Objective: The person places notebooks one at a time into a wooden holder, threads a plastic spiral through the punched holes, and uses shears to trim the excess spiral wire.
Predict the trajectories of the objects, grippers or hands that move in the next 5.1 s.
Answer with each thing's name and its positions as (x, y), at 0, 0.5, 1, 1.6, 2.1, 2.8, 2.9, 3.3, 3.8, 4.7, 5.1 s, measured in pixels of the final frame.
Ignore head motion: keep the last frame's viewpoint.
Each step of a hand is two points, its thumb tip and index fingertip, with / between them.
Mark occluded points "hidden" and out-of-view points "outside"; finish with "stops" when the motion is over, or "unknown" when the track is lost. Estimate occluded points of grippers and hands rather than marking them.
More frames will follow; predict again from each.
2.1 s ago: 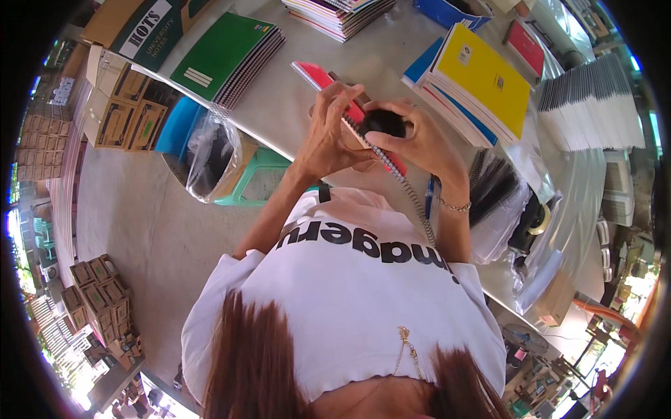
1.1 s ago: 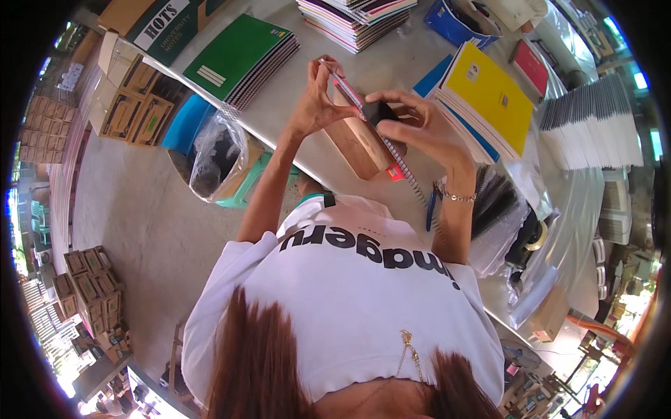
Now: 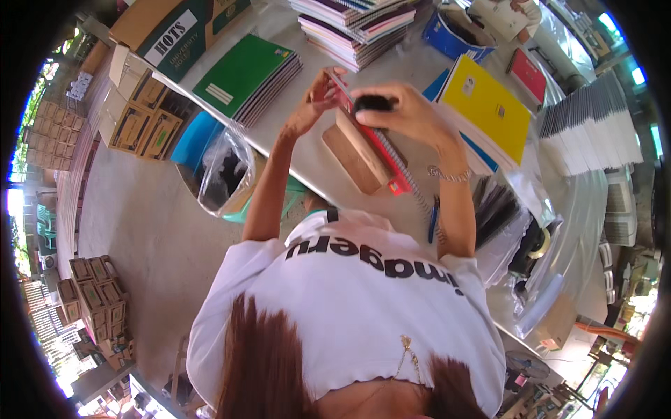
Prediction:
red notebook: (375, 138) (371, 141) (376, 135) (398, 144) (406, 156) (410, 151) (411, 150) (389, 143) (218, 58) (250, 74) (245, 75)
wooden slotted holder: (363, 155) (363, 155) (363, 155) (377, 170) (389, 174) stops
black rubber roller tool: (373, 104) (346, 103) (358, 88) (404, 121) stops
blue-handled shears: (434, 219) (434, 219) (434, 219) (434, 219) (412, 199) (358, 188) (356, 188) (437, 206) (438, 204) (440, 205) (441, 209)
black plastic spiral: (390, 152) (381, 152) (384, 141) (404, 134) (419, 153) (419, 145) (419, 144) (406, 136) (239, 43) (273, 91) (266, 90)
left hand: (346, 99)/(342, 72) (332, 98)/(333, 81) (334, 89)/(340, 67) (347, 127)/(348, 116) (355, 157)/(358, 146) (347, 157)/(356, 143) (349, 156)/(359, 142) (336, 138)/(346, 124) (187, 8)/(201, 3) (258, 69)/(249, 58) (247, 71)/(238, 59)
right hand: (362, 116)/(351, 96) (340, 112)/(336, 91) (345, 88)/(343, 83) (435, 174)/(442, 160) (397, 216)/(419, 192) (355, 196)/(353, 170) (364, 200)/(357, 177) (433, 210)/(442, 195) (434, 208)/(444, 198) (435, 207)/(446, 199) (475, 190)/(485, 183)

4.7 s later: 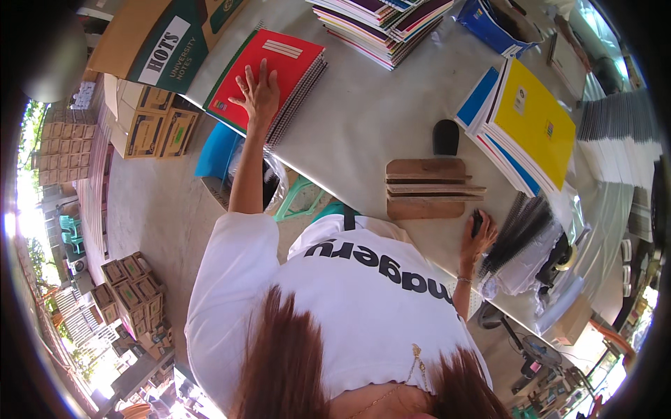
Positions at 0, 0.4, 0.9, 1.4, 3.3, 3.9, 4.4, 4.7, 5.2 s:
yellow notebook: (535, 120) (535, 120) (535, 120) (536, 121) (511, 205) (445, 179) (410, 149) (434, 179) (434, 179)
wooden slotted holder: (428, 189) (428, 189) (426, 187) (426, 180) (428, 190) (402, 176) stops
black plastic spiral: hidden hidden hidden hidden hidden hidden hidden (514, 243) (559, 235)
left hand: (275, 73)/(263, 59) (263, 76)/(250, 62) (390, 195)/(404, 169) (398, 174)/(409, 153) (388, 179)/(399, 155) (404, 185)/(370, 127) (369, 137)/(363, 104) (353, 129)/(339, 98) (447, 209)/(446, 184)
right hand: (471, 219)/(482, 211) (512, 212)/(522, 205) (535, 164)/(545, 147) (536, 165)/(544, 148) (563, 229)/(562, 222) (510, 199)/(525, 180) (514, 244)/(520, 250) (499, 252)/(500, 258) (537, 275)/(542, 265)

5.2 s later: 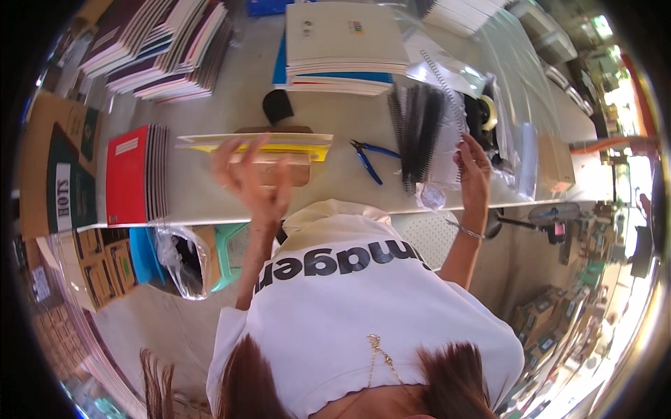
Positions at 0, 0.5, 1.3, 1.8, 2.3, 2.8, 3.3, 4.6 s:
black rubber roller tool: (278, 106) (278, 106) (278, 106) (278, 106) (278, 106) (279, 106) (340, 121) (342, 126)
black plastic spiral: (451, 96) (483, 91) (362, 134) (361, 137) (370, 164) (369, 164) (371, 160) (350, 147)
left hand: (284, 157)/(258, 138) (340, 137)/(317, 127) (336, 139)/(324, 133) (336, 138)/(323, 130) (329, 159)/(332, 144) (329, 158)/(334, 144) (333, 154)/(332, 138) (312, 147)/(290, 132)
right hand: (462, 148)/(461, 136) (487, 100)/(503, 87) (354, 139)/(352, 127) (355, 139)/(350, 131) (347, 145)/(340, 149) (289, 123)/(274, 118) (344, 148)/(342, 119) (339, 138)/(324, 124)

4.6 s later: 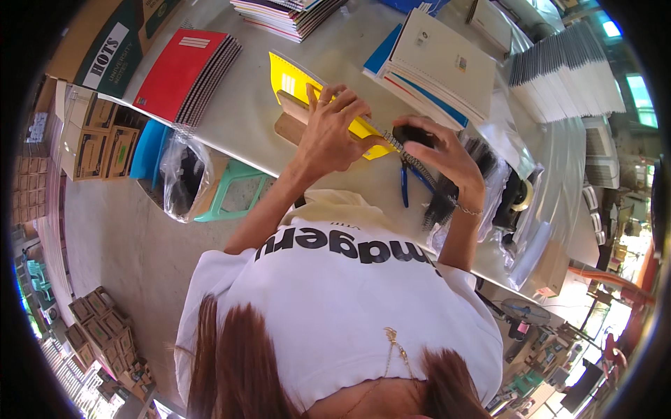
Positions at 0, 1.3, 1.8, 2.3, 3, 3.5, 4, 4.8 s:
yellow notebook: (325, 105) (325, 85) (317, 79) (311, 77) (324, 96) (337, 101) (341, 102) (328, 89)
black rubber roller tool: (414, 137) (356, 108) (324, 89) (311, 89) (332, 64) (306, 50) (316, 42) (332, 55)
black plastic spiral: (411, 159) (374, 173) (355, 169) (360, 164) (353, 133) (357, 117) (358, 117) (352, 118)
left hand: (375, 140)/(364, 116) (345, 133)/(354, 100) (341, 139)/(358, 82) (341, 124)/(345, 56) (321, 89)/(316, 57) (324, 81)/(323, 54) (328, 88)/(324, 52) (312, 63)/(313, 26)
right hand: (407, 146)/(398, 126) (346, 151)/(350, 117) (330, 148)/(335, 111) (327, 112)/(337, 84) (333, 87)/(346, 68) (315, 89)/(318, 56) (323, 71)/(327, 56) (332, 67)/(342, 57)

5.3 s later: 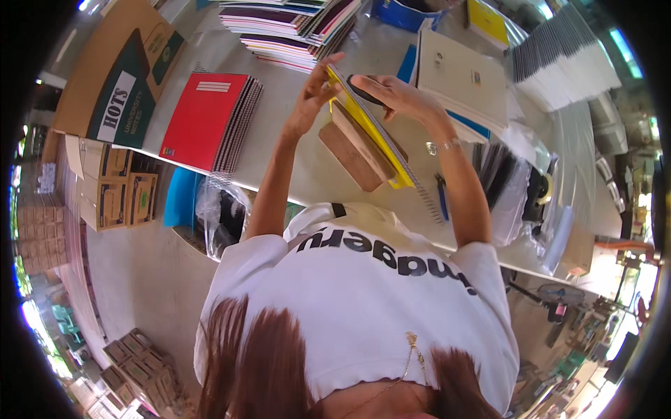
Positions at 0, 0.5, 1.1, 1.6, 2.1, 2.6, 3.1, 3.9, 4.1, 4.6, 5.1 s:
yellow notebook: (369, 128) (377, 134) (383, 137) (397, 158) (401, 156) (404, 157) (388, 148) (197, 124) (201, 123) stops
black rubber roller tool: (367, 90) (374, 83) (379, 105) (369, 123) stops
blue-handled shears: (441, 196) (441, 196) (441, 206) (441, 209) (347, 178) (344, 198) (444, 199) (445, 198) (447, 204) stops
black plastic spiral: (393, 145) (390, 134) (392, 125) (401, 150) (399, 147) (404, 144) (394, 133) (226, 127) stops
left hand: (343, 89)/(341, 62) (342, 86)/(339, 58) (339, 94)/(335, 79) (342, 148)/(340, 138) (335, 150)/(337, 141) (332, 154)/(335, 142) (305, 136)/(314, 122) (153, 150)/(153, 150) (158, 147)/(156, 148) (155, 145)/(147, 143) (307, 133)/(309, 121)
right hand: (357, 88)/(363, 88) (366, 66)/(366, 85) (395, 113)/(389, 102) (430, 213)/(449, 202) (339, 191)/(352, 162) (344, 186)/(337, 175) (439, 200)/(450, 187) (442, 198)/(451, 187) (455, 191)/(463, 181) (495, 123)/(501, 113) (471, 118)/(474, 99)

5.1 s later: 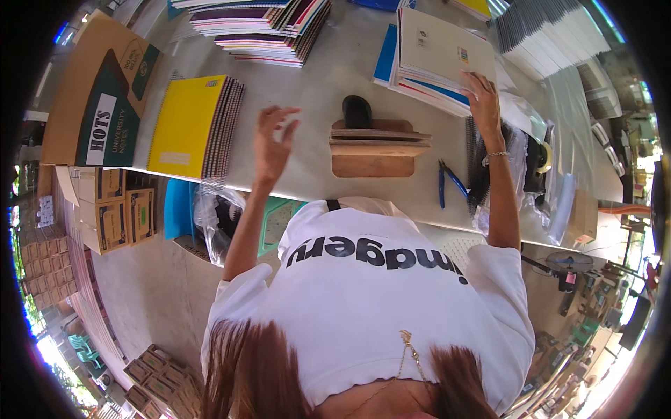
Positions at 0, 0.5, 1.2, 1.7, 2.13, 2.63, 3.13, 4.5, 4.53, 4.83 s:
white notebook: (446, 52) (479, 69) (458, 153) (449, 152) (398, 131) (354, 120) (360, 117) (357, 110) stops
black plastic spiral: hidden hidden hidden hidden hidden hidden (513, 179) (448, 148) stops
left hand: (295, 123)/(296, 110) (340, 141)/(344, 119) (327, 131)/(326, 113) (313, 131)/(299, 106) (343, 140)/(314, 95) (310, 114)/(292, 85) (414, 164)/(412, 134) (432, 147)/(424, 131) (432, 147)/(424, 131) (429, 148)/(430, 132)
right hand: (464, 91)/(464, 72) (532, 103)/(529, 85) (525, 163)/(522, 151) (506, 159)/(500, 147) (467, 145)/(475, 124) (487, 187)/(492, 194) (513, 199)/(509, 198) (446, 151)/(448, 144) stops

